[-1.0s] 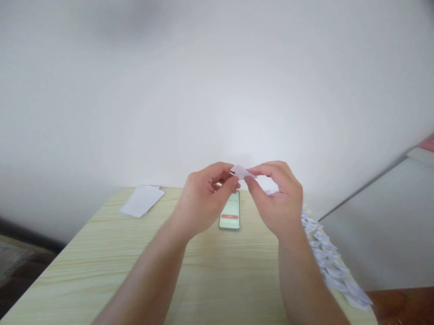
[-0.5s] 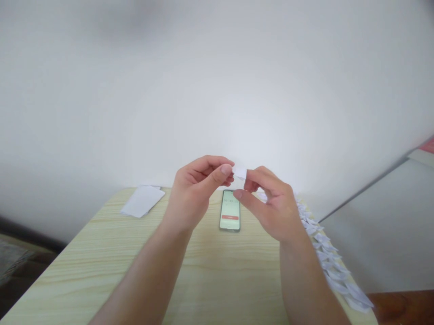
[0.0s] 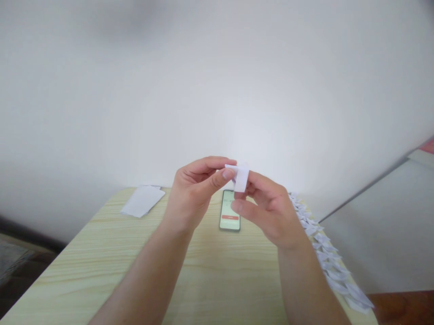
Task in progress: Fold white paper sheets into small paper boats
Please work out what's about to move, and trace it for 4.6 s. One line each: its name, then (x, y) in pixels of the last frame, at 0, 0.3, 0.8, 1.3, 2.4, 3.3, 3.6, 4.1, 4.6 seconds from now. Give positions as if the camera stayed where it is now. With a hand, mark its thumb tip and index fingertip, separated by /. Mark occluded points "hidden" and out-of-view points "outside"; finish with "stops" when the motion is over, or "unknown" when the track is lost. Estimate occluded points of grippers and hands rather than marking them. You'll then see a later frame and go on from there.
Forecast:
white paper boat: (239, 177) (240, 176) (246, 185) (243, 187) (238, 190) (248, 184) (243, 183) stops
left hand: (233, 172)/(235, 165) (237, 173)/(235, 172) (245, 183)/(247, 185) (236, 182)/(236, 187) (235, 181)/(233, 187) (236, 194)/(244, 195) (234, 192)/(239, 179) (228, 184)/(236, 182) (229, 182)/(236, 179)
right hand: (232, 206)/(228, 178) (242, 191)/(240, 181) (246, 187)/(248, 188) (243, 188)/(246, 191) (240, 193)/(242, 198) (248, 189)/(253, 196) (246, 189)/(247, 192) (255, 192)/(249, 182) (256, 182)/(247, 178)

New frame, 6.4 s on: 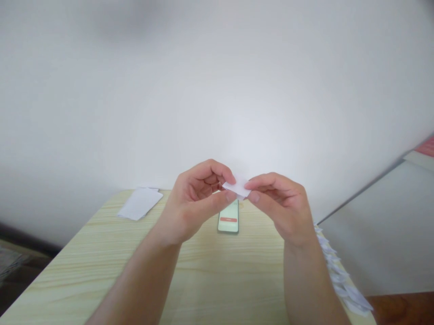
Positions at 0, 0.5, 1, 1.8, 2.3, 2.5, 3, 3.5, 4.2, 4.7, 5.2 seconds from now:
white paper boat: (237, 189) (239, 189) (241, 182) (242, 182) (250, 184) (246, 189) (246, 185) (241, 183) (237, 176) stops
left hand: (237, 194)/(233, 185) (234, 187)/(231, 184) (235, 184)/(234, 180) (236, 182)/(236, 188) (242, 191)/(242, 194) (237, 188)/(240, 189) (237, 190)/(238, 190) (238, 188)/(239, 180) (232, 180)/(232, 180) (234, 182)/(231, 182) (234, 181)/(227, 177)
right hand: (247, 195)/(246, 189) (247, 189)/(251, 192) (249, 186)/(259, 176) (250, 186)/(247, 192) (248, 186)/(251, 189) (244, 191)/(246, 197) (243, 190)/(245, 189) (246, 186)/(243, 181) (245, 181)/(246, 177) (245, 181)/(250, 183) (245, 179)/(251, 171)

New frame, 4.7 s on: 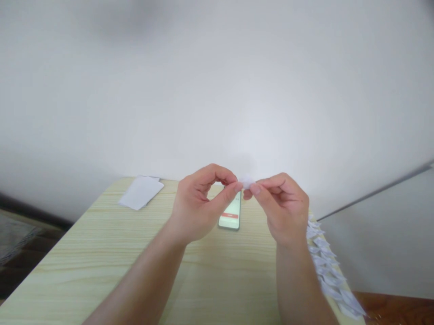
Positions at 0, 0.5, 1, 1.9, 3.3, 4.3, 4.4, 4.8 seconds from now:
white paper boat: (247, 183) (245, 183) (247, 184) (243, 194) (243, 195) (245, 183) (245, 185) (240, 191)
left hand: (240, 187)/(236, 187) (240, 186)/(232, 181) (241, 188)/(237, 184) (241, 190)/(238, 195) (240, 186)/(238, 199) (248, 191)/(244, 180) (246, 191)/(242, 188) (237, 190)/(239, 190)
right hand: (253, 187)/(259, 189) (253, 186)/(261, 176) (246, 190)/(249, 202) (247, 195)/(252, 208) (247, 200)/(245, 196) (252, 185)/(250, 181) (252, 186)/(248, 182) (247, 191)/(245, 187)

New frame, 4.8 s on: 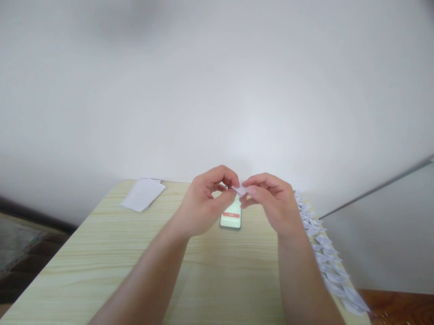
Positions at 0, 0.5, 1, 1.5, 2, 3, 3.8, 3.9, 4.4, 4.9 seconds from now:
white paper boat: (240, 190) (241, 188) (241, 191) (243, 189) (239, 186) (242, 192) (240, 189) (240, 189) (243, 181) (247, 181)
left hand: (237, 189)/(239, 189) (237, 186)/(238, 191) (236, 195)/(239, 200) (234, 184)/(238, 189) (234, 181)/(235, 184) (237, 197)/(238, 197) (236, 192)/(236, 187) (238, 193)/(238, 196) (236, 189)/(233, 194) (232, 189)/(229, 188)
right hand: (247, 189)/(245, 186) (240, 191)/(241, 186) (245, 195)/(242, 197) (251, 185)/(252, 186) (239, 199)/(237, 193) (243, 196)/(244, 195) (245, 193)/(246, 197) (246, 193)/(247, 197) (243, 191)/(244, 197) (253, 189)/(251, 195)

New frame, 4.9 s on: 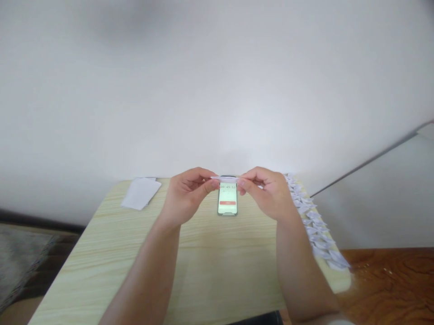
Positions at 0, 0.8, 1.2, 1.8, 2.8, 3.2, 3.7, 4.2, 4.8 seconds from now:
white paper boat: (229, 179) (241, 232) (268, 191) hidden (269, 201) stops
white paper sheet: (141, 193) (141, 193) (141, 193) (143, 193) (200, 229) (208, 279) (207, 294) (206, 290) (203, 310)
left hand: (221, 183)/(219, 181) (233, 233)/(234, 228) (176, 210)/(176, 205) (144, 205)/(141, 203) (179, 243)/(178, 239) (190, 253)/(192, 240) (184, 272)/(191, 267) (197, 271)/(197, 266) (190, 291)/(193, 268)
right hand: (241, 181)/(239, 187) (248, 225)/(247, 227) (271, 188)/(273, 184) (257, 199)/(257, 198) (207, 232)/(210, 220) (223, 256)/(212, 250) (238, 266)/(211, 280) (234, 269)/(218, 250) (221, 287)/(227, 289)

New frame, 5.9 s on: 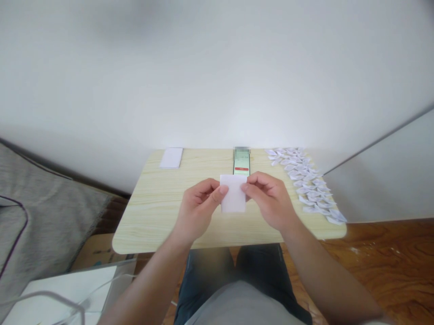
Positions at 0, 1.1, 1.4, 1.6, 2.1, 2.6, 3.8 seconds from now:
white paper sheet: (233, 193) (231, 187) (231, 193) (235, 195) (240, 197) (234, 197) (244, 203)
left hand: (226, 188)/(223, 201) (224, 187)/(223, 189) (224, 189)/(218, 179) (229, 193)/(223, 179) (228, 196)/(229, 195) (227, 193)/(231, 186) (236, 196)/(238, 206)
right hand: (242, 185)/(245, 193) (239, 194)/(242, 198) (241, 195)/(241, 198) (240, 193)/(238, 193) (244, 193)/(242, 192) (243, 196)/(241, 192) (245, 190)/(243, 196)

